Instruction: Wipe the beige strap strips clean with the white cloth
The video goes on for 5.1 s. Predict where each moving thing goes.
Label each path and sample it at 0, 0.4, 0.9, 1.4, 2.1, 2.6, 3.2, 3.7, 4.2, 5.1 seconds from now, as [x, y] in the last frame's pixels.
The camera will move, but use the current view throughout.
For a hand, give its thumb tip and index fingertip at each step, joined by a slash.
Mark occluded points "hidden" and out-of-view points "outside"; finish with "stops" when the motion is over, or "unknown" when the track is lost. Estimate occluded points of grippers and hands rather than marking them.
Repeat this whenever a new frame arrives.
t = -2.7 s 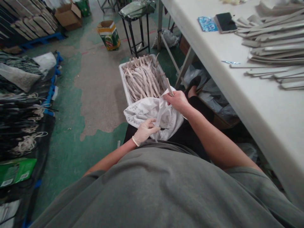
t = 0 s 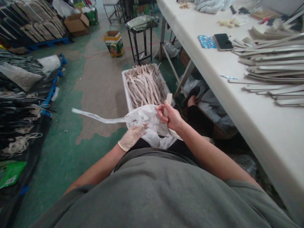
bunch of beige straps: [168, 111] [164, 111] [161, 117] [169, 116] [166, 132] [162, 133] [153, 133] [151, 135] [151, 134] hidden
thin translucent white sleeve: [107, 120] [130, 133] [131, 133] [130, 134] [106, 111] [126, 122] [127, 126] [127, 126] [127, 127] hidden
left hand: [144, 125]/[144, 126] [167, 136]/[167, 134] [165, 136]/[165, 135] [162, 132]/[161, 129] [110, 107]/[110, 109] [129, 119]/[132, 120] [135, 120]/[136, 124] [131, 120]/[133, 125] [132, 122]/[135, 124] unknown
right hand: [163, 97]/[157, 110] [161, 98]/[155, 105] [152, 115]/[149, 117] [165, 113]/[161, 115] [158, 141]/[156, 140] [158, 140]/[163, 148] [153, 139]/[157, 145] [151, 141]/[155, 148] [151, 141]/[155, 147] unknown

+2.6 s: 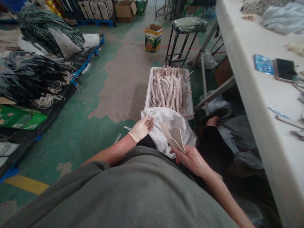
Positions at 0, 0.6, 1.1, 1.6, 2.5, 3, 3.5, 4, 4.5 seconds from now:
bunch of beige straps: [178, 142] [167, 138] [164, 139] [164, 138] hidden hidden [156, 129] [166, 131] [165, 129]
thin translucent white sleeve: [143, 117] [144, 121] [143, 121] [143, 121] hidden hidden [130, 118] [135, 121] [139, 122]
left hand: [148, 115]/[150, 118] [153, 119]/[152, 122] [149, 117]/[149, 122] [149, 119]/[151, 122] unknown
right hand: [172, 148]/[173, 158] [165, 143]/[166, 151] [163, 145]/[164, 153] [163, 145]/[164, 153] unknown

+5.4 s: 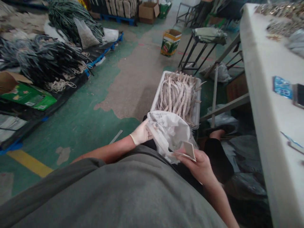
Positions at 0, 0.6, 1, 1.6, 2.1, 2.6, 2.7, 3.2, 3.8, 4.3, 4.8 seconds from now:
white woven cloth sack: [170, 132] [170, 132] [170, 132] [170, 132] [170, 132] [170, 132] [170, 132] [166, 136] [178, 139] [174, 135] [174, 135]
bunch of beige straps: [189, 151] [215, 135] [236, 133] [294, 154] [252, 197] [240, 134] [235, 137] [214, 159] [220, 155] [181, 144] [188, 137]
beige strap: [164, 144] [176, 131] [186, 146] [206, 157] [194, 160] [194, 93] [190, 83] hidden hidden hidden hidden
thin translucent white sleeve: hidden hidden hidden hidden hidden hidden hidden hidden hidden [171, 146] [165, 138]
left hand: [147, 119]/[155, 124] [172, 133]/[173, 135] [172, 148]/[170, 153] [187, 168]/[179, 168] [171, 120]/[168, 123] [195, 66]/[191, 62] [193, 76]/[191, 73] [171, 135]/[173, 133] [178, 121]/[174, 119] [170, 147]/[171, 148] [163, 138]/[168, 140]
right hand: [176, 156]/[174, 155] [203, 136]/[196, 138] [229, 132]/[216, 132] [242, 143]/[231, 144] [231, 182]/[227, 183] [228, 133]/[226, 130] [226, 135]/[222, 133] [209, 155]/[204, 153] [208, 151]/[201, 153] [177, 130]/[171, 136] [174, 135]/[172, 135]

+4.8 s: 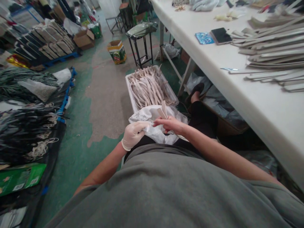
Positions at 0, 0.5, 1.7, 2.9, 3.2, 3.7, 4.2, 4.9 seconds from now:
bunch of beige straps: [164, 115] [152, 123] [149, 112] [157, 125] [158, 124] [160, 121] [149, 117] [153, 117]
beige strap: hidden hidden hidden hidden hidden [153, 124] [142, 121] [146, 122]
thin translucent white sleeve: [148, 129] [131, 122] [136, 117] [143, 121] [144, 121] [136, 120] [120, 124] [127, 125]
left hand: [146, 129]/[150, 128] [130, 103]/[129, 105] [134, 117]/[133, 119] [145, 115]/[147, 119] [147, 116]/[148, 120] [142, 116]/[144, 119] [139, 117]/[143, 119] [139, 117]/[145, 119]
right hand: [154, 121]/[154, 123] [147, 133]/[147, 133] [141, 116]/[141, 118] [151, 128]/[154, 136] [153, 126]/[155, 134] [154, 126]/[158, 133] [150, 123]/[157, 130] [150, 123]/[159, 130]

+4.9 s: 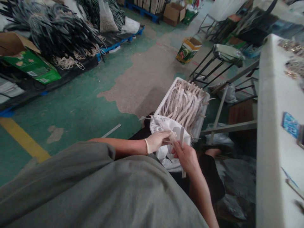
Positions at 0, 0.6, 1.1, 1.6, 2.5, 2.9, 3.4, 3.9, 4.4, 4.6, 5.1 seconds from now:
white woven cloth sack: [169, 138] [169, 138] [169, 138] [169, 138] [169, 138] [169, 138] [169, 138] [169, 138] [167, 142] [168, 141] [180, 149]
bunch of beige straps: [182, 141] [194, 157] [186, 149] [213, 177] [237, 158] [297, 181] [227, 221] [233, 160] [213, 184] [214, 184] [220, 183]
beige strap: [172, 137] [176, 146] [176, 146] [173, 155] [192, 159] [216, 164] [188, 167] [203, 108] hidden hidden hidden
thin translucent white sleeve: [154, 122] [155, 121] [166, 131] [163, 140] hidden hidden hidden hidden hidden hidden hidden
left hand: [172, 128]/[172, 133] [168, 126]/[170, 129] [170, 136]/[174, 139] [151, 116]/[157, 120] [187, 159]/[183, 159] [190, 167]/[182, 166] [179, 123]/[174, 126] [221, 90]/[213, 96] [175, 149]/[170, 140] [176, 143]/[171, 138] [178, 135]/[173, 136]
right hand: [176, 143]/[175, 154] [182, 156]/[183, 168] [179, 150]/[176, 142] [193, 171]/[189, 171] [222, 155]/[208, 150] [266, 166]/[252, 163] [211, 207]/[204, 203] [227, 154]/[221, 150] [211, 180]/[205, 174] [213, 180]/[206, 174] [210, 174]/[200, 171]

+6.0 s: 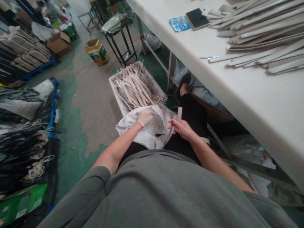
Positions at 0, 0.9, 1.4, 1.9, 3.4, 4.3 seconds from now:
bunch of beige straps: [180, 117] [140, 121] [140, 116] [148, 114] [120, 128] [123, 130]
thin translucent white sleeve: hidden [130, 125] [141, 136] [143, 132] [97, 132] [105, 136]
left hand: [152, 114]/[154, 114] [133, 134]/[137, 133] [138, 136]/[141, 136] [139, 127]/[140, 132] [116, 126]/[122, 127] [117, 128]/[123, 128]
right hand: [170, 119]/[168, 123] [132, 123]/[136, 131] [133, 124]/[137, 126] [141, 120]/[143, 127] [131, 132]/[128, 122] [127, 131]/[125, 120]

